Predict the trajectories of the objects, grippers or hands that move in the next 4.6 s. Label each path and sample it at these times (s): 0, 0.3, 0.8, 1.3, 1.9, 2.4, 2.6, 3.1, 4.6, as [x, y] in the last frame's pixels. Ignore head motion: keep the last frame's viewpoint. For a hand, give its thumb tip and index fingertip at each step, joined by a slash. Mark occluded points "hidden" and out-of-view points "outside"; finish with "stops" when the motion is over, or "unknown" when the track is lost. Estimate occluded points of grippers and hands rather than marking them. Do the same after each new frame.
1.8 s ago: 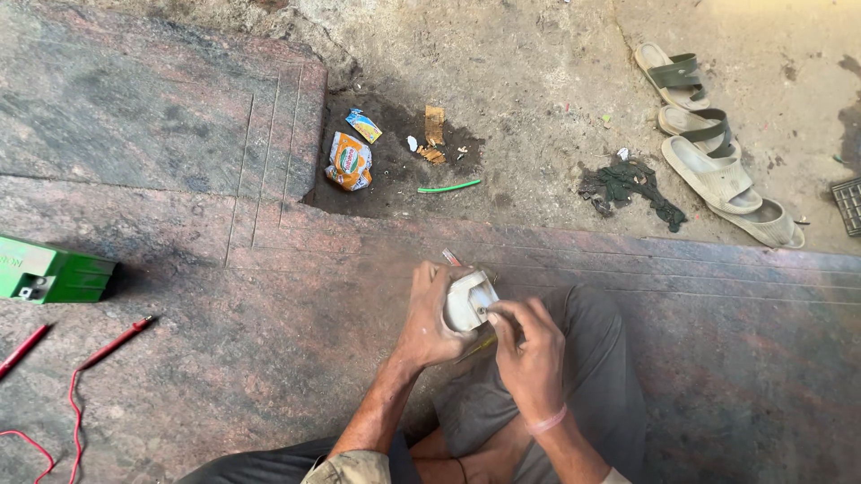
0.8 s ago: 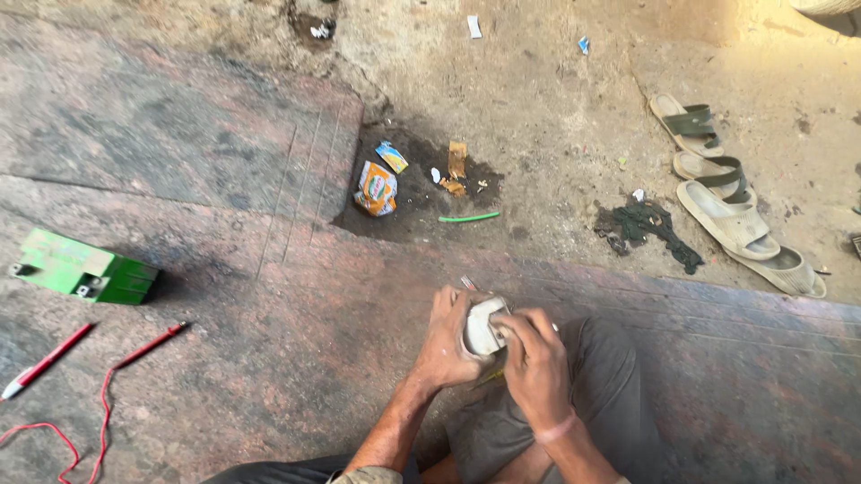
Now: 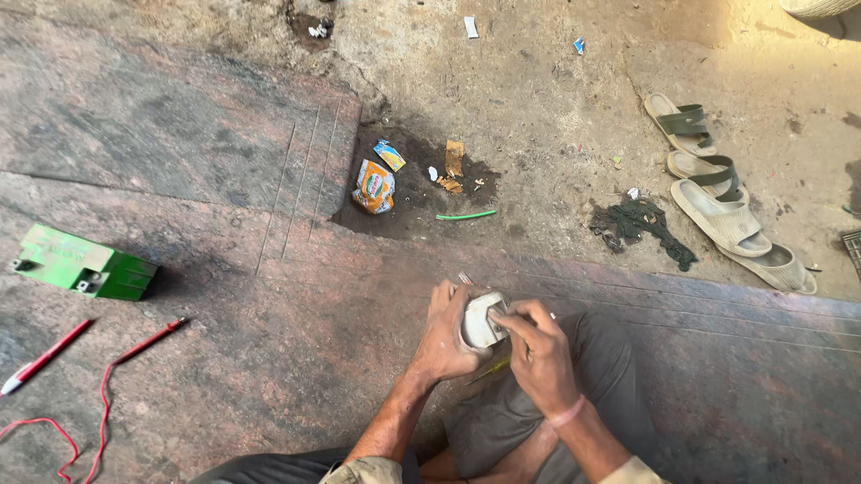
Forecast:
small dark piece of sandpaper: [495, 319] [494, 320] [492, 320] [494, 318] [501, 325] [504, 332] [505, 339] [509, 329] [511, 335]
right hand: [511, 330]/[496, 314] [517, 327]/[498, 315] [506, 323]/[493, 316] [511, 321]/[500, 313] [505, 330]/[504, 316] [514, 342]/[511, 331] [511, 343]/[511, 330] [514, 334]/[517, 322] [516, 339]/[517, 327]

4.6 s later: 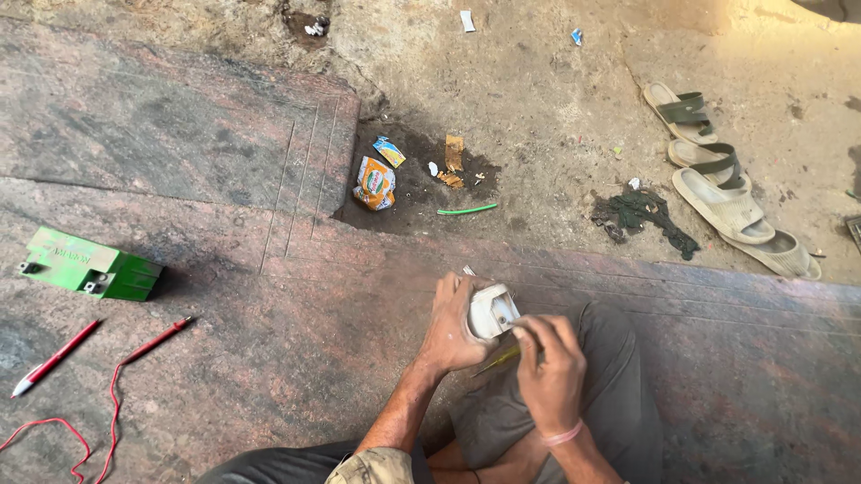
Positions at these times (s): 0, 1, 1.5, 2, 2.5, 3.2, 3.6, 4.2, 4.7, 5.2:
small dark piece of sandpaper: [515, 327] [513, 318] [507, 327] [526, 310] [510, 321] [501, 323] [511, 316] [507, 324] [514, 329] [522, 354]
right hand: [521, 330]/[521, 319] [518, 326]/[519, 313] [514, 331]/[514, 316] [532, 316]/[531, 304] [522, 327]/[515, 315] [515, 329]/[504, 321] [522, 323]/[513, 315] [522, 331]/[512, 321] [521, 339]/[518, 328] [532, 355]/[518, 340]

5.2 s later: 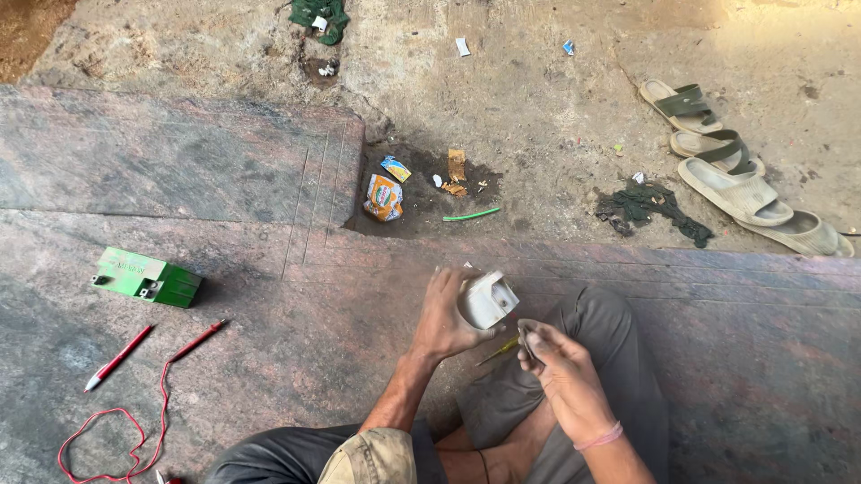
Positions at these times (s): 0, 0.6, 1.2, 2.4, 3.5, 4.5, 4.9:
silver-white metal motor housing: [487, 301] [490, 310] [488, 311] [492, 300] [505, 286] [501, 287] [496, 286]
small dark piece of sandpaper: [526, 342] [515, 313] [501, 304] [507, 300] [520, 285] [514, 281] [511, 275]
left hand: [499, 330]/[480, 274] [504, 335]/[488, 280] [500, 337]/[485, 280] [502, 322]/[487, 265] [499, 306]/[501, 253] [493, 307]/[499, 252] [498, 302]/[497, 253]
right hand: [535, 341]/[522, 329] [518, 319]/[519, 302] [503, 308]/[504, 296] [508, 305]/[508, 291] [519, 286]/[520, 280] [512, 285]/[515, 279] [510, 278]/[513, 271]

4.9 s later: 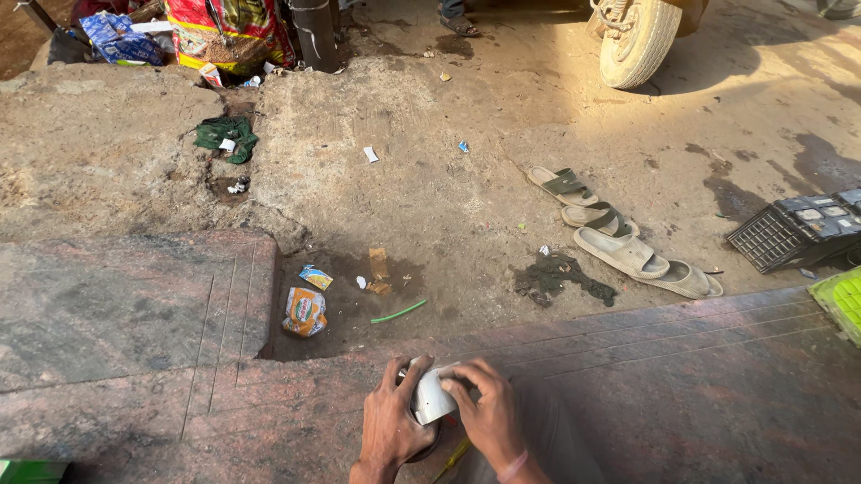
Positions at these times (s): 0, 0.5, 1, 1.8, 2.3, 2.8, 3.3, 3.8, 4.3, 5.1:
small dark piece of sandpaper: [445, 379] [458, 398] [456, 416] [456, 413] [439, 378] [440, 397] [433, 405] [446, 414] [446, 404] [445, 386]
left hand: [437, 411]/[427, 357] [435, 427]/[433, 366] [440, 434]/[436, 368] [442, 432]/[437, 368] [433, 424]/[428, 364] [434, 414]/[425, 363] [434, 413]/[425, 357] [437, 418]/[426, 363] [439, 432]/[431, 367] [446, 414]/[430, 357]
right hand: [445, 383]/[447, 373] [459, 403]/[458, 392] [459, 414]/[456, 404] [457, 409]/[451, 399] [446, 392]/[441, 381] [442, 399]/[438, 392] [436, 405]/[433, 399] [448, 412]/[447, 405] [451, 411]/[442, 402] [446, 391]/[443, 381]

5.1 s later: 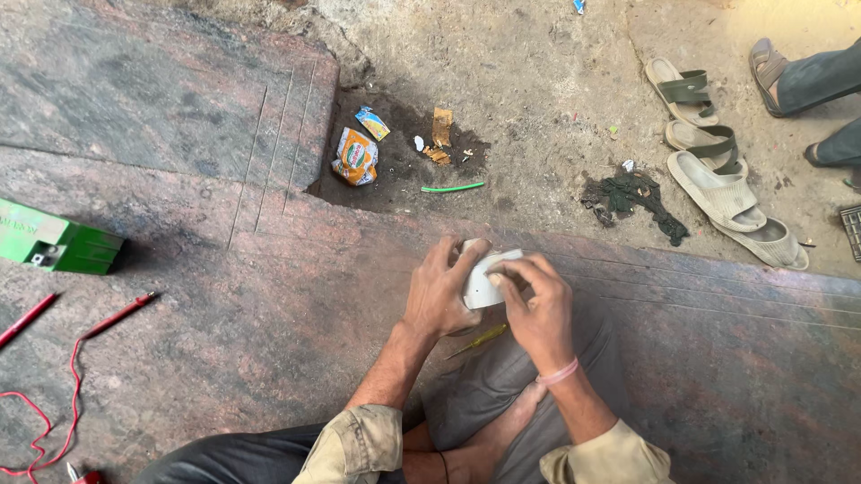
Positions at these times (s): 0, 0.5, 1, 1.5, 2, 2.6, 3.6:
silver-white metal motor housing: [487, 280] [469, 283] [442, 284] [453, 280] [477, 286] [432, 274] [412, 280]
small dark piece of sandpaper: [494, 274] [487, 277] [481, 281] [474, 284] [492, 307] [476, 278] [442, 294]
left hand: [481, 299]/[483, 243] [464, 308]/[474, 242] [441, 304]/[454, 240] [447, 306]/[455, 246] [473, 308]/[474, 247] [434, 299]/[431, 236] [400, 258]/[413, 232]
right hand: [493, 279]/[493, 269] [493, 269]/[486, 258] [466, 269]/[465, 263] [476, 285]/[476, 276] [488, 306]/[490, 296] [474, 284]/[474, 269] [452, 293]/[447, 286]

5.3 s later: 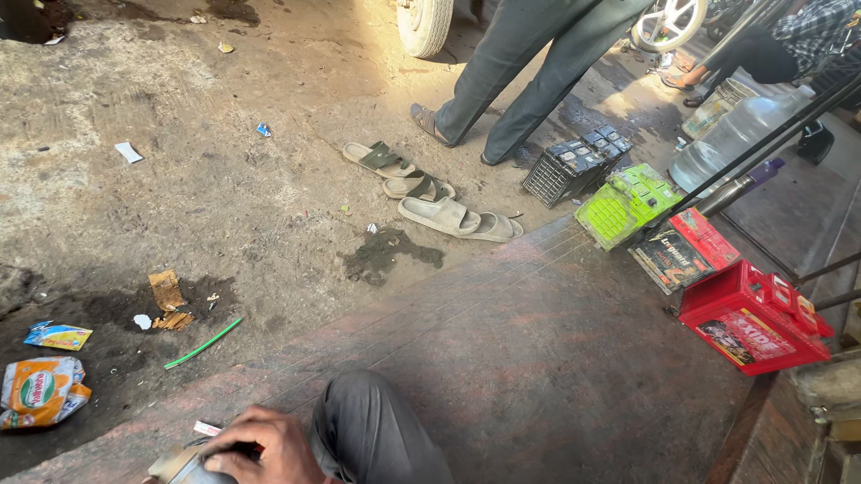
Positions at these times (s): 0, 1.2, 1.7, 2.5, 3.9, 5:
silver-white metal motor housing: [191, 469] [241, 474] [251, 466] [231, 478] [240, 471] [222, 481]
small dark piece of sandpaper: hidden [272, 463] [290, 448] [264, 471] [252, 474] outside
left hand: [196, 470]/[186, 425] outside/[194, 468] outside/[207, 461] outside/[180, 474] outside/[193, 463] outside/[169, 479]
right hand: [218, 466]/[218, 453] [262, 453]/[264, 444] [291, 447]/[296, 444] [262, 462]/[263, 452] [251, 464]/[251, 452] [234, 478]/[233, 468]

